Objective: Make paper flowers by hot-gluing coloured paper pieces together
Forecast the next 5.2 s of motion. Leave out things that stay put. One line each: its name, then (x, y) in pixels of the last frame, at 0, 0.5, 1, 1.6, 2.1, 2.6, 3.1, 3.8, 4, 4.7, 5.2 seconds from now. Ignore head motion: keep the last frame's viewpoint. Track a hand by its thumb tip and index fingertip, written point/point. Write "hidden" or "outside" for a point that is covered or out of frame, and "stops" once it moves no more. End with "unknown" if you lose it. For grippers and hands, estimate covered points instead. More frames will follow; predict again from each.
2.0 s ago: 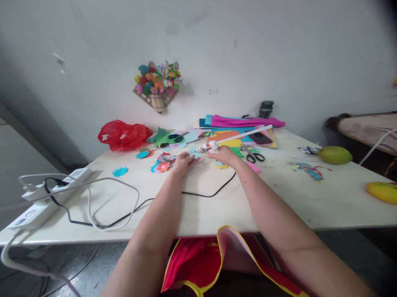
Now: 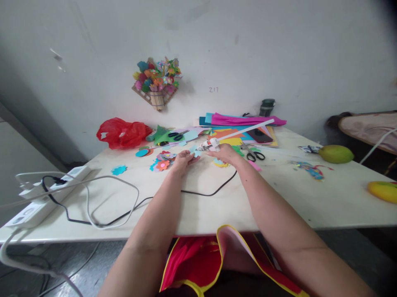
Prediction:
white hot glue gun: (212, 144) (211, 144) (212, 143) (214, 141) (212, 144) (212, 143) (212, 143) (215, 138) (217, 136) (196, 157) (199, 160)
light blue paper flower: (195, 150) (195, 149) (195, 150) (195, 150) (195, 150) (195, 149) (195, 149) (194, 148) (193, 147) (187, 139) (198, 145)
left hand: (196, 154)/(190, 153) (195, 153)/(191, 153) (196, 153)/(190, 154) (195, 152)/(190, 154) (195, 153)/(190, 154) (194, 152)/(190, 154) (194, 152)/(191, 154) (193, 151)/(189, 154) (191, 150)/(187, 151) (185, 144)/(183, 145) (194, 148)/(191, 150)
right hand: (207, 153)/(213, 155) (208, 154)/(213, 155) (207, 153)/(212, 154) (209, 152)/(214, 153) (207, 153)/(212, 154) (207, 153)/(213, 155) (208, 153)/(214, 154) (208, 147)/(214, 152) (210, 145)/(215, 149) (203, 162)/(200, 156) (222, 147)/(223, 149)

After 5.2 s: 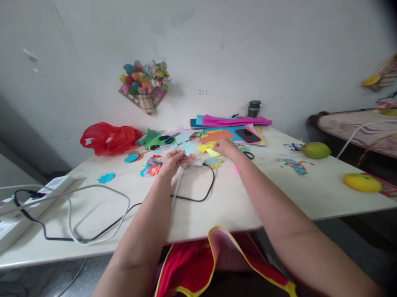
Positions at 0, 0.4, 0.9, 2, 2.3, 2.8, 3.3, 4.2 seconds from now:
light blue paper flower: (189, 148) (190, 149) (190, 149) (187, 150) (188, 150) (192, 151) (194, 154) (195, 156)
left hand: (185, 152)/(182, 153) (187, 153)/(184, 154) (187, 153)/(183, 154) (186, 152)/(182, 154) (187, 153)/(183, 154) (190, 154)/(188, 156) (193, 156)/(191, 157) (194, 156)/(193, 159)
right hand: (213, 149)/(214, 151) (205, 146)/(207, 151) (206, 151)/(208, 153) (223, 160)/(223, 161) (224, 160)/(223, 161) (206, 152)/(205, 151) (200, 152)/(197, 150) (199, 152)/(197, 152)

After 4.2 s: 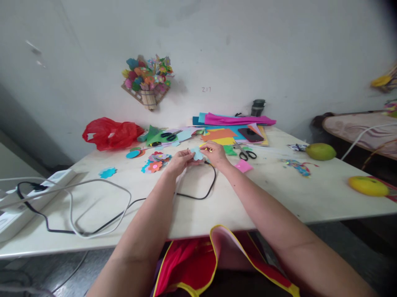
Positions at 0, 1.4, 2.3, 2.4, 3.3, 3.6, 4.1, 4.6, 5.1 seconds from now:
right hand: (201, 150)/(199, 149) (198, 149)/(201, 154) (200, 145)/(203, 153) (199, 147)/(203, 154) (200, 147)/(203, 154) (198, 151)/(205, 156) (197, 153)/(207, 156) (200, 148)/(203, 154) (199, 149)/(203, 155)

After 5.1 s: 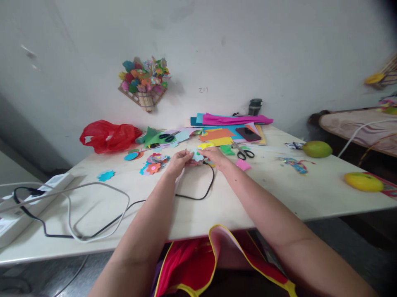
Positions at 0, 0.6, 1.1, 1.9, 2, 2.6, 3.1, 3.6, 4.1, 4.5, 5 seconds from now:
right hand: (197, 150)/(201, 156) (195, 154)/(200, 156) (197, 152)/(201, 155) (196, 153)/(201, 155) (196, 151)/(200, 155) (196, 155)/(201, 156) (201, 146)/(202, 150) (213, 139)/(214, 148) (199, 148)/(203, 153) (197, 151)/(200, 155) (196, 150)/(201, 155)

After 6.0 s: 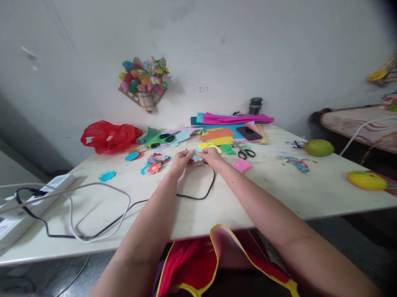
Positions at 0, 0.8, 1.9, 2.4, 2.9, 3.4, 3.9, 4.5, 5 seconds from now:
left hand: (196, 151)/(193, 157) (196, 152)/(193, 157) (173, 143)/(174, 148) (186, 145)/(185, 153) (197, 152)/(195, 155) stops
right hand: (194, 152)/(203, 157) (196, 151)/(200, 156) (200, 149)/(206, 154) (202, 146)/(206, 151) (201, 146)/(204, 151) (198, 148)/(204, 152) stops

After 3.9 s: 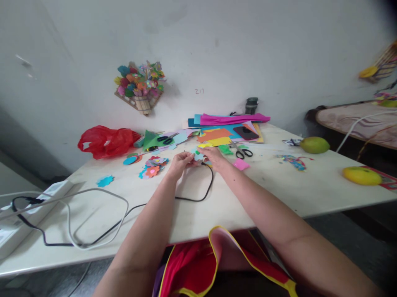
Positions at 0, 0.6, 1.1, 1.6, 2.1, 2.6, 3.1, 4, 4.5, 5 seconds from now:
left hand: (195, 155)/(194, 158) (196, 155)/(195, 159) (194, 154)/(194, 157) (192, 153)/(190, 157) (193, 153)/(191, 158) (193, 153)/(191, 157) (195, 152)/(191, 157) (186, 148)/(186, 152) (193, 152)/(191, 155) (193, 154)/(192, 157)
right hand: (197, 148)/(199, 153) (197, 148)/(199, 153) (196, 151)/(202, 154) (196, 152)/(200, 156) (195, 152)/(199, 158) (195, 154)/(200, 158) (193, 155)/(200, 157) (198, 149)/(200, 151) stops

